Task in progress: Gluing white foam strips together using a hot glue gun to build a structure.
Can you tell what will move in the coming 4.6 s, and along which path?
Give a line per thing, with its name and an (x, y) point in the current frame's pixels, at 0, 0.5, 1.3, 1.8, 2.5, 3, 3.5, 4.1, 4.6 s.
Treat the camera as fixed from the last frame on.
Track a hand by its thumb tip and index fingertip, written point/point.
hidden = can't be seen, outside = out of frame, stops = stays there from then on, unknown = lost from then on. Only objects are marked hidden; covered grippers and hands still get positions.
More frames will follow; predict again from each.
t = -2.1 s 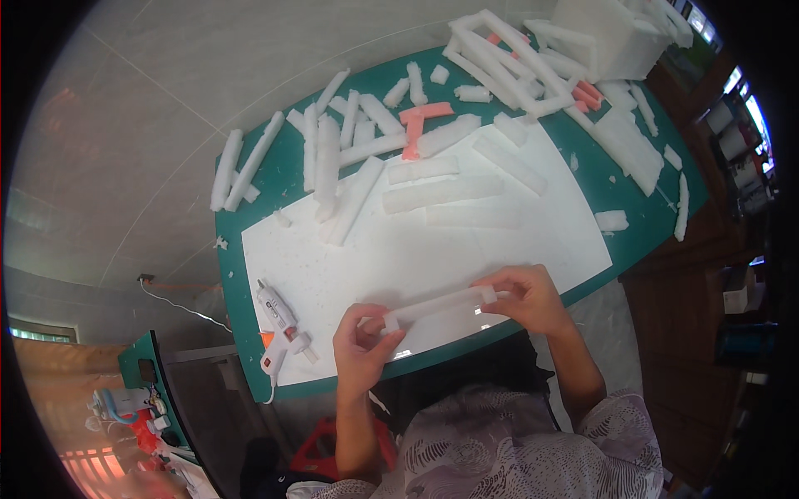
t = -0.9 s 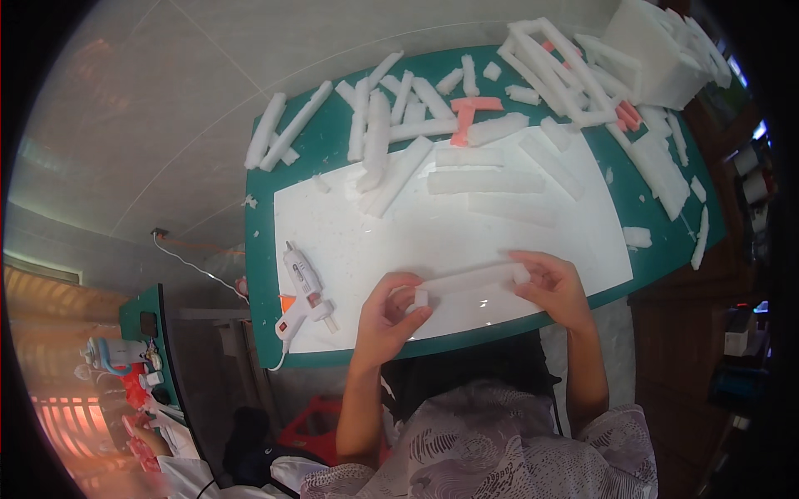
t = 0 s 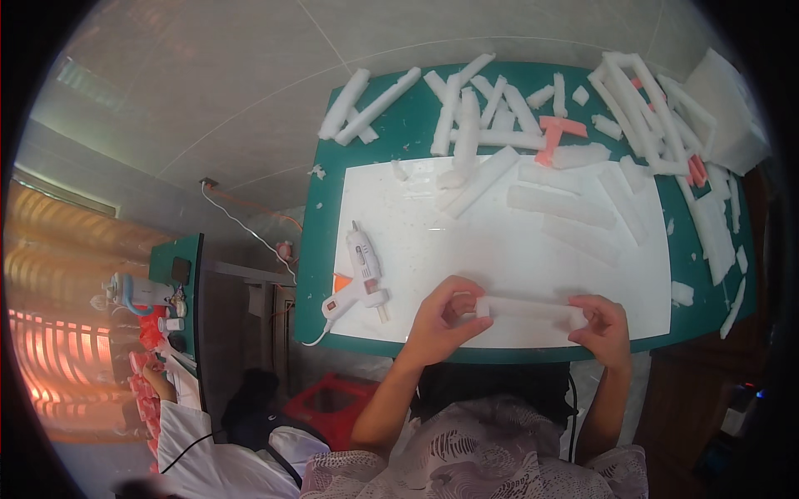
white hot glue gun: (363, 267) (363, 267) (363, 267) (363, 267) (363, 267) (364, 267) (436, 347) (451, 331) (458, 325)
long white foam strip: (531, 311) (519, 307) (522, 308) (513, 299) (492, 292) (488, 292) hidden hidden hidden
small white foam block: (483, 307) (469, 302) (471, 303) (468, 301) (469, 288) (482, 280) stops
left hand: (487, 323)/(480, 295) (476, 313)/(468, 292) (479, 316)/(474, 292) (479, 310)/(467, 292) (349, 309)/(341, 287) (352, 301)/(348, 272) (394, 362)/(408, 339) (413, 350)/(423, 328) (418, 348)/(432, 323)
right hand: (566, 343)/(570, 304) (557, 335)/(566, 291) (563, 327)/(567, 300) (550, 316)/(555, 285) (480, 302)/(471, 286) (492, 286)/(483, 270) (495, 276)/(484, 268) (498, 270)/(486, 273) (498, 274)/(490, 272)

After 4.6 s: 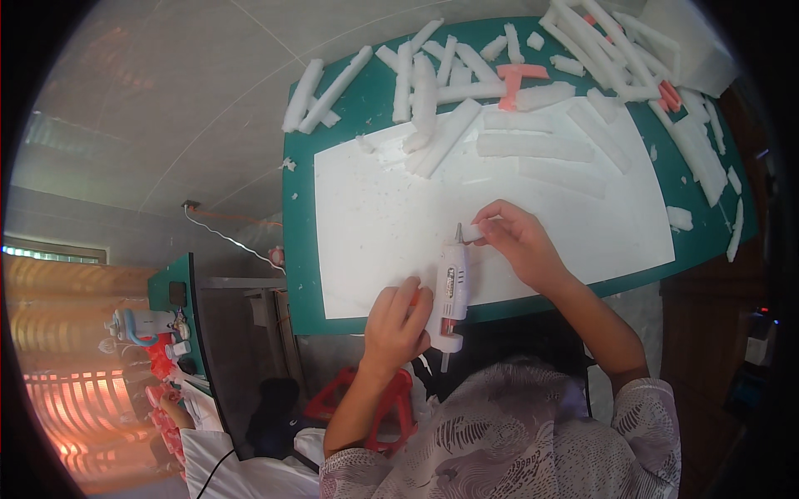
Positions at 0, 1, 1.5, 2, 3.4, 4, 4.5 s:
white hot glue gun: (452, 287) (457, 285) (459, 283) (459, 285) (452, 287) (439, 297) (439, 299)

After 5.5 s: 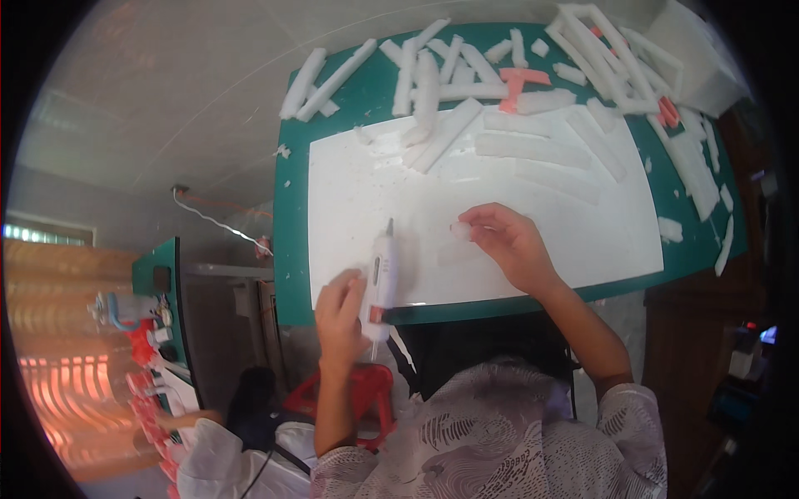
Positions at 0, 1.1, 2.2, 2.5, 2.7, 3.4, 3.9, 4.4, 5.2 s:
white hot glue gun: (381, 277) (382, 259) (383, 257) (384, 258) (382, 258) (381, 258) (378, 258) stops
small white foam block: (461, 232) (465, 272) (458, 277) (458, 277) (456, 277) (459, 276) (461, 274) (462, 271) (461, 278)
left hand: (378, 303)/(362, 279) (361, 295)/(361, 265) (363, 294)/(362, 266) (363, 295)/(361, 267) (362, 295)/(361, 267) (359, 297)/(359, 268) stops
right hand: (474, 237)/(463, 225) (484, 281)/(474, 265) (477, 285)/(465, 274) (474, 284)/(462, 274) (474, 283)/(462, 273) (481, 286)/(470, 282) (479, 286)/(472, 281) (479, 285)/(471, 280) (471, 290)/(463, 270)

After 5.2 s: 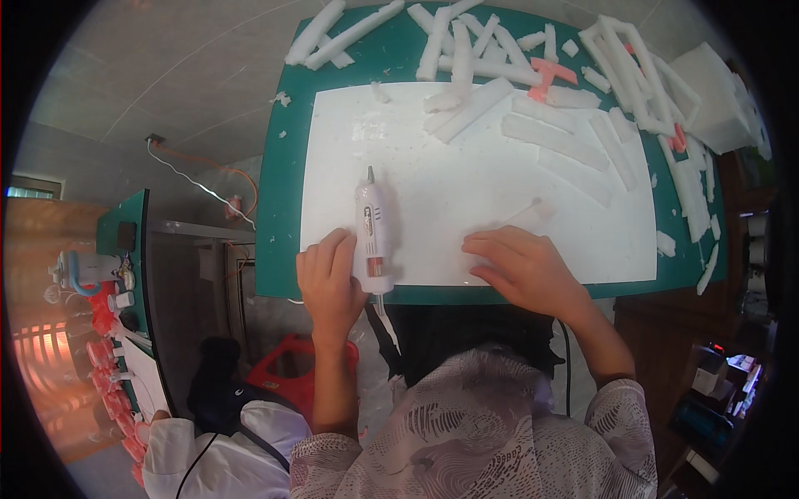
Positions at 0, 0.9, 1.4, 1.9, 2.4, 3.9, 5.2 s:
white hot glue gun: (371, 230) (366, 235) (358, 234) (341, 237) (337, 231) (343, 230) (357, 228)
long white foam strip: (509, 223) (502, 234) stops
left hand: (345, 270)/(352, 235) (359, 262)/(346, 235) (357, 261)/(346, 236) (346, 268)/(331, 240) (341, 262)/(327, 239) (343, 258)/(330, 236) (359, 256)/(343, 233)
right hand: (479, 272)/(475, 250) (547, 229)/(550, 211) (545, 233)/(545, 222) (534, 240)/(546, 210) (536, 240)/(543, 206) (654, 194)/(655, 189) (622, 196)/(618, 182)

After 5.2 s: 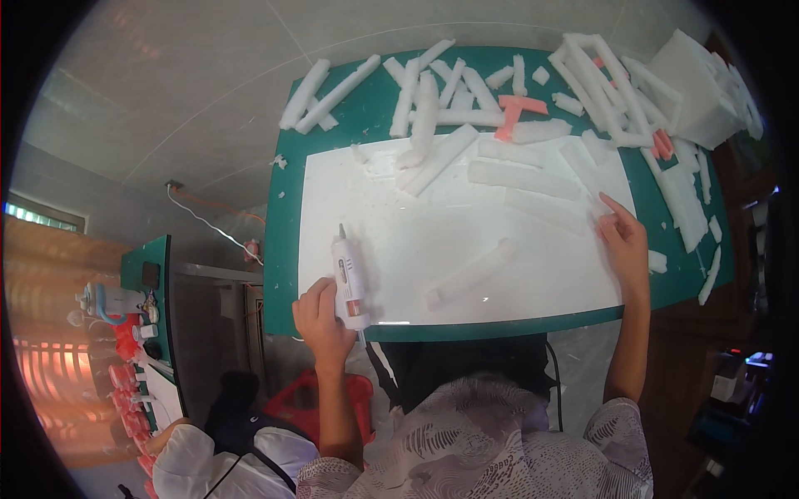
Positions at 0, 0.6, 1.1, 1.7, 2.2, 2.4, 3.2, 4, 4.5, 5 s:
white hot glue gun: (347, 277) (341, 281) (344, 280) (371, 353) (445, 350) (445, 349) (442, 348) (384, 361) (343, 322) (347, 318)
long white foam strip: (472, 274) (472, 274) (467, 267) (455, 258) (438, 293) (432, 294) (423, 293) (441, 273) (474, 258) (494, 244)
small white foam block: (434, 299) (434, 299) (423, 275) (410, 246) hidden hidden hidden hidden hidden (460, 210)
left hand: (351, 301)/(334, 282) (345, 304)/(331, 286) (348, 303)/(333, 286) (370, 351)/(363, 343) (431, 375)/(426, 350) (433, 373)/(424, 351) (428, 370)/(421, 354) (380, 376)/(375, 358) (344, 339)/(340, 326) (347, 335)/(345, 320)
right hand: (602, 219)/(598, 206) (530, 261)/(524, 234) (516, 270)/(513, 253) (497, 282)/(496, 257) (488, 303)/(484, 272) (487, 304)/(483, 273) (487, 309)/(482, 277) (500, 294)/(499, 265) (530, 280)/(524, 254) (536, 285)/(534, 258)

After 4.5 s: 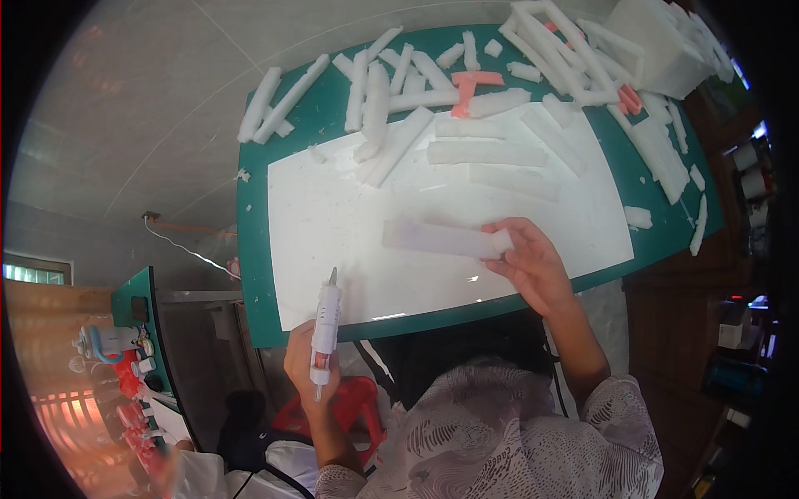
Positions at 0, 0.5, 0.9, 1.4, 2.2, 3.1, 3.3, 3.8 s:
long white foam strip: (444, 240) (464, 223) (468, 224) (472, 217) (478, 226) (464, 228) (459, 232) (466, 227)
small white foam block: hidden (424, 193) (430, 199) hidden hidden (419, 213) (414, 218) (423, 213)
right hand: (507, 254)/(497, 228) (515, 258)/(509, 230) (519, 262)/(519, 218) (517, 265)/(516, 217) (516, 265)/(517, 217) (511, 260)/(514, 227) (506, 260)/(501, 232) (532, 244)/(519, 231)

